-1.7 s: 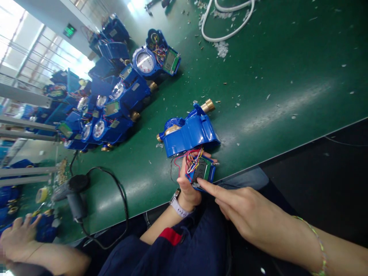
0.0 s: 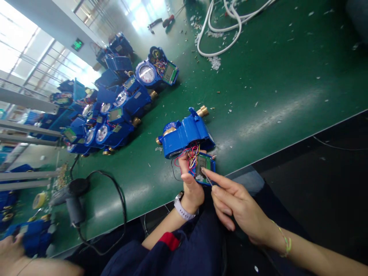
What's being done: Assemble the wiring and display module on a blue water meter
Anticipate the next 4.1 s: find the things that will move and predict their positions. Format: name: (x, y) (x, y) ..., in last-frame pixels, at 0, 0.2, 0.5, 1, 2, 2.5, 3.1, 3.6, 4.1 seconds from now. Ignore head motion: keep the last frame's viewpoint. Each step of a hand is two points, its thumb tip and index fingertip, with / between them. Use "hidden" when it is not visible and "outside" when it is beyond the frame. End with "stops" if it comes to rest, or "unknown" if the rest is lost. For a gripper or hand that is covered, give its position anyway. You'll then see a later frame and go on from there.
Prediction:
blue LCD display module with wires: hidden (205, 173) (203, 173) (202, 176) (202, 175) (203, 175) (203, 179) (197, 182) (192, 182)
green-handled screwdriver: (210, 183) (220, 178) (205, 167) (208, 166) (205, 165) (201, 162) (220, 137) (269, 201) (261, 184)
right hand: (210, 185)/(198, 171) (215, 183)/(206, 169) (204, 193)/(211, 181) (196, 183)/(208, 183) (197, 188)/(201, 182) (201, 180)/(204, 183) (216, 150)/(218, 154) (249, 175)/(248, 180) (254, 192)/(248, 170)

